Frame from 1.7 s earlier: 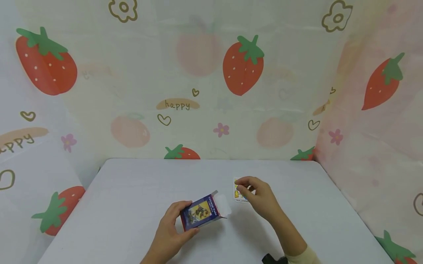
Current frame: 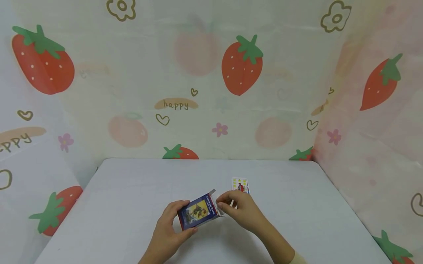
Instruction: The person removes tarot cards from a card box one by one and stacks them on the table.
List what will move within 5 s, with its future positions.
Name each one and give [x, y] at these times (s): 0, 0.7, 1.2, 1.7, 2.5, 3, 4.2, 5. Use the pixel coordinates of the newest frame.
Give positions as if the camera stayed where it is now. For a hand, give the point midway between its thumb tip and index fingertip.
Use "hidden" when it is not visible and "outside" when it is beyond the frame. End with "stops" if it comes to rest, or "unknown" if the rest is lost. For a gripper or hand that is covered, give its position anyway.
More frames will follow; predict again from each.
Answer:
tarot card with blue figure and yellow coins: hidden hidden hidden [216, 203] [218, 202] [219, 201] [221, 199] [225, 197]
right hand: [214, 199] [212, 201] [214, 200] [216, 198] [219, 194] [222, 192] [230, 186] [235, 183]

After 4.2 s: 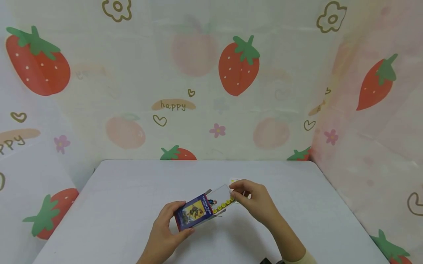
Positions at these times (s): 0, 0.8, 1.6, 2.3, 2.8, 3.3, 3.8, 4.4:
tarot card with blue figure and yellow coins: [219, 199] [222, 198] [229, 194] [237, 190] [244, 186] [243, 183] [241, 181] [239, 182]
right hand: [227, 187] [232, 184] [238, 180] [246, 175] [249, 170] [246, 166] [242, 164] [238, 165]

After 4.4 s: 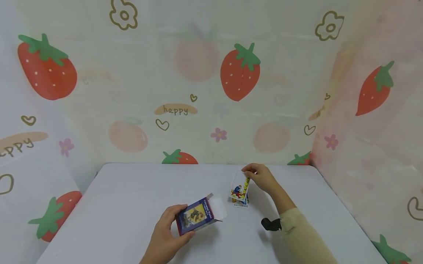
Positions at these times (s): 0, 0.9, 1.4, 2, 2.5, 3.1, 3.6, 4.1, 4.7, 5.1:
right hand: [239, 169] [237, 174] [235, 175] [235, 176] [234, 177] [234, 177] [235, 174] [234, 174] [233, 176] [234, 180]

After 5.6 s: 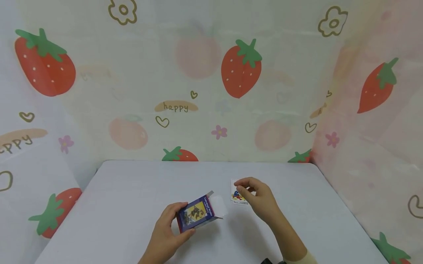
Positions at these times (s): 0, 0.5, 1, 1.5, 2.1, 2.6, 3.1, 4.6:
right hand: [232, 183] [226, 192] [219, 198] [215, 202] [213, 205] [213, 206] [215, 204] [226, 195]

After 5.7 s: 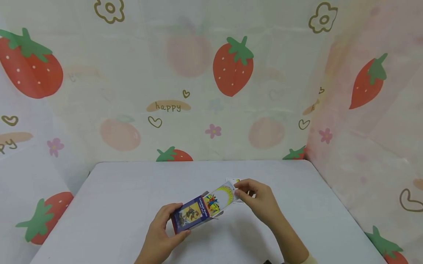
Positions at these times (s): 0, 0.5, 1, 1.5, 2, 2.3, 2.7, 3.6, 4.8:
tarot card with yellow rainbow: [220, 199] [224, 196] [231, 193] [235, 191] [238, 186] [237, 184] [237, 182] [235, 182] [233, 186]
right hand: [232, 186] [236, 182] [241, 179] [244, 176] [245, 170] [243, 167] [240, 165] [235, 164] [232, 170]

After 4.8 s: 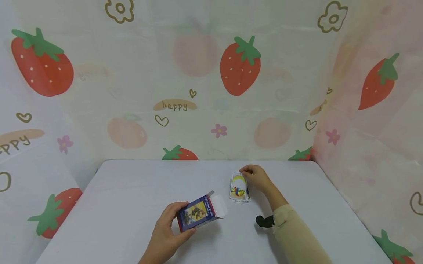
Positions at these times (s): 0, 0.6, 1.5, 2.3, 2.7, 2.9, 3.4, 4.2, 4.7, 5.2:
right hand: [237, 170] [237, 171] [236, 172] [235, 174] [236, 171] [238, 169] [238, 168] [238, 175] [235, 183] [229, 189]

